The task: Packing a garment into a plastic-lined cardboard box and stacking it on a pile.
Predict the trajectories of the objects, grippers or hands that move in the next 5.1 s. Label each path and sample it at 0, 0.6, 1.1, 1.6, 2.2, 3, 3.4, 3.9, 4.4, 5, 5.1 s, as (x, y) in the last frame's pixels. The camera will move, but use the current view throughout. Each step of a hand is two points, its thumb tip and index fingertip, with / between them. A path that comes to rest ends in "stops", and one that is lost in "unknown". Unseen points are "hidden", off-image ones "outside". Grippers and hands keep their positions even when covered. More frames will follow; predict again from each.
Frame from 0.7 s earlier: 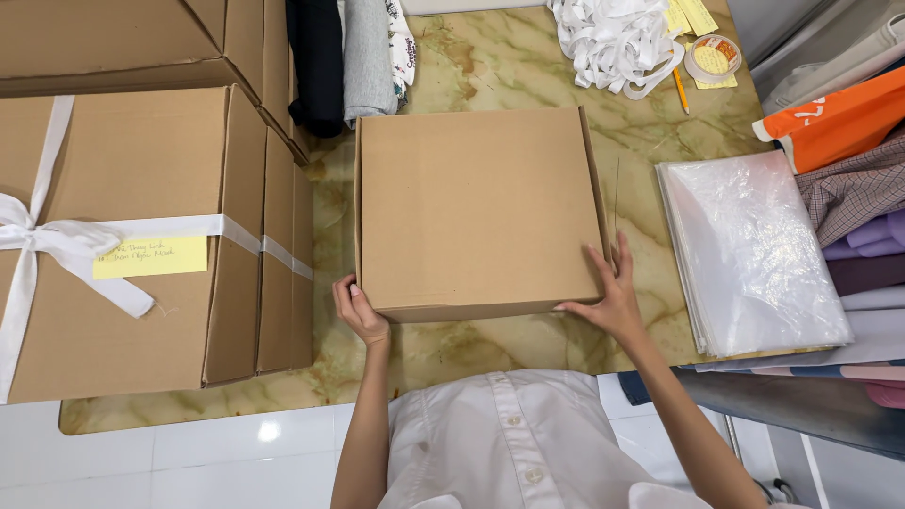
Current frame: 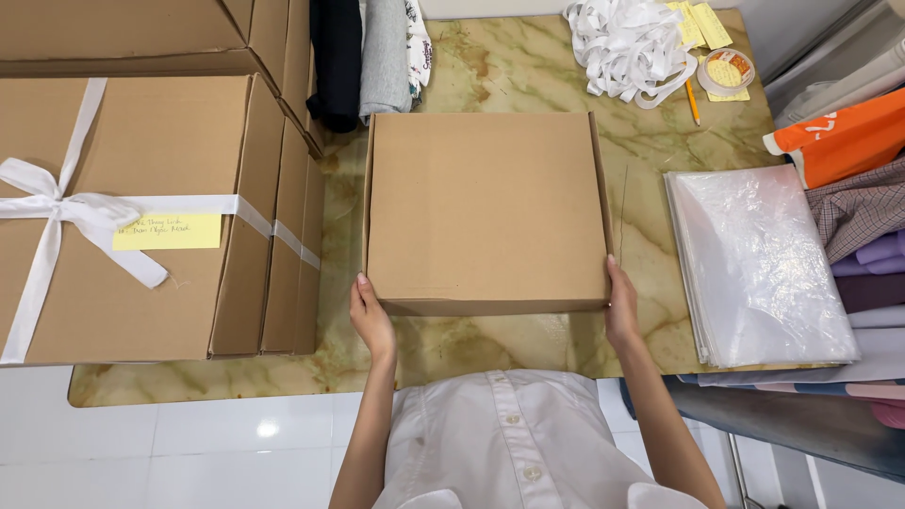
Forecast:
plain brown cardboard box: (485, 211) (519, 169) outside hidden hidden outside outside hidden outside outside outside
left hand: (362, 275)/(365, 272) (365, 249)/(368, 242) outside unknown
right hand: (608, 254)/(612, 255) (649, 243)/(637, 239) outside unknown

